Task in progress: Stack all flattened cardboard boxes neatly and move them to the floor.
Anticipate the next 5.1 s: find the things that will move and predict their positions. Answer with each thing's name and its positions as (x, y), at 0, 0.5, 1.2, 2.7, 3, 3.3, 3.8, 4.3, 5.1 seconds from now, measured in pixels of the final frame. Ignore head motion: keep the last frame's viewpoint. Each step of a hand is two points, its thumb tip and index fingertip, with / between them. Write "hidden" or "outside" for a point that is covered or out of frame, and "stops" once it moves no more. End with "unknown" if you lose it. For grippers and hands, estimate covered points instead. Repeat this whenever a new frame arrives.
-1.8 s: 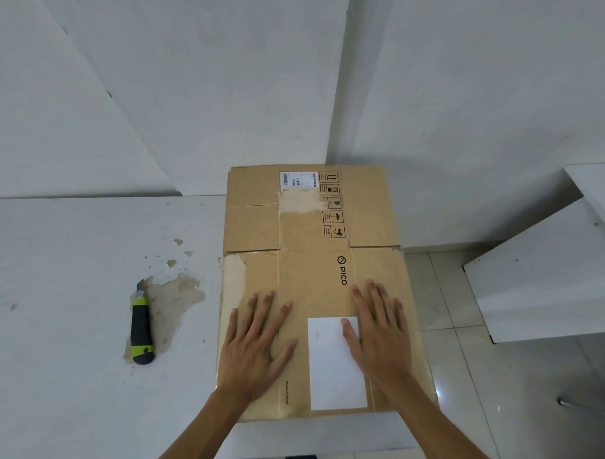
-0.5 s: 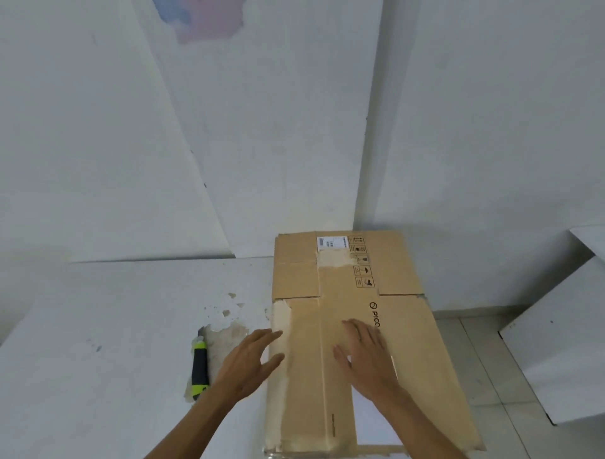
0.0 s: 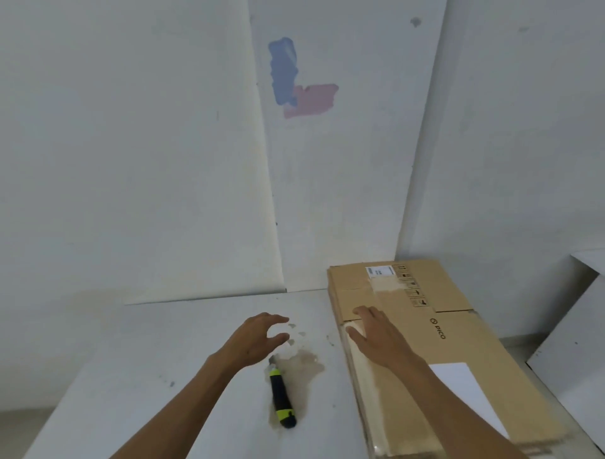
stack of flattened cardboard boxes: (418, 341) (418, 341) (418, 341) (417, 342) (405, 348) (403, 349) (406, 347) (407, 354) (384, 372)
left hand: (286, 333)/(287, 318) (242, 366)/(243, 348) (360, 383)/(347, 406) (383, 366)/(385, 383) (366, 371)/(367, 389) (362, 371)/(368, 388) (362, 372)/(369, 390) (352, 342)/(357, 373) (321, 358)/(318, 375)
right hand: (350, 327)/(354, 311) (312, 370)/(324, 349) (386, 379)/(398, 349) (493, 350)/(504, 368) (480, 362)/(493, 398) (491, 353)/(494, 399) (498, 349)/(482, 383) (481, 334)/(472, 365) (458, 354)/(448, 365)

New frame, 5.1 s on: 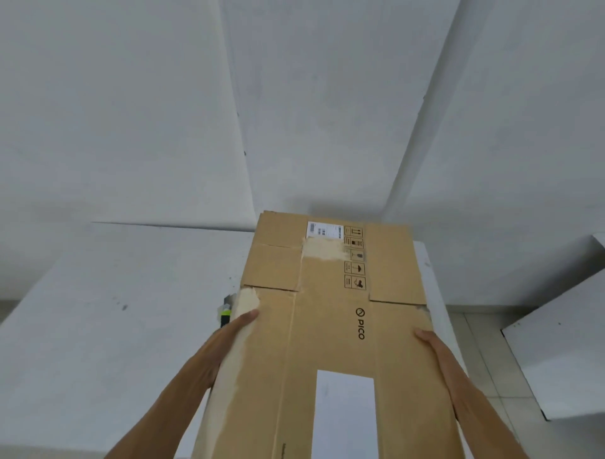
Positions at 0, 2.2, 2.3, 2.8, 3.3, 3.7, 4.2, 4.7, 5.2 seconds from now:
stack of flattened cardboard boxes: (333, 333) outside outside outside outside outside stops
left hand: (259, 313)/(260, 326) outside outside outside outside outside outside outside outside
right hand: (414, 332)/(402, 339) outside outside outside outside outside outside/(2, 350) outside/(5, 344) outside/(14, 332)

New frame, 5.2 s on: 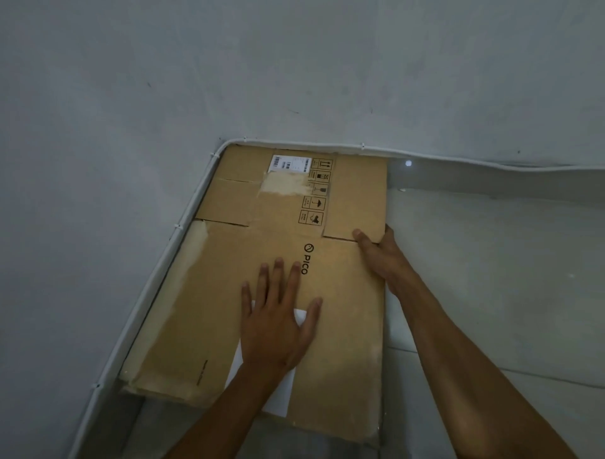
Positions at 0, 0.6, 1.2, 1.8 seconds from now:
left hand: (315, 301)/(292, 263) (317, 300)/(293, 260) (316, 322)/(295, 280) (317, 326)/(304, 286)
right hand: (355, 229)/(377, 224) (389, 318)/(373, 306) (346, 331)/(372, 308) (331, 310)/(387, 275)

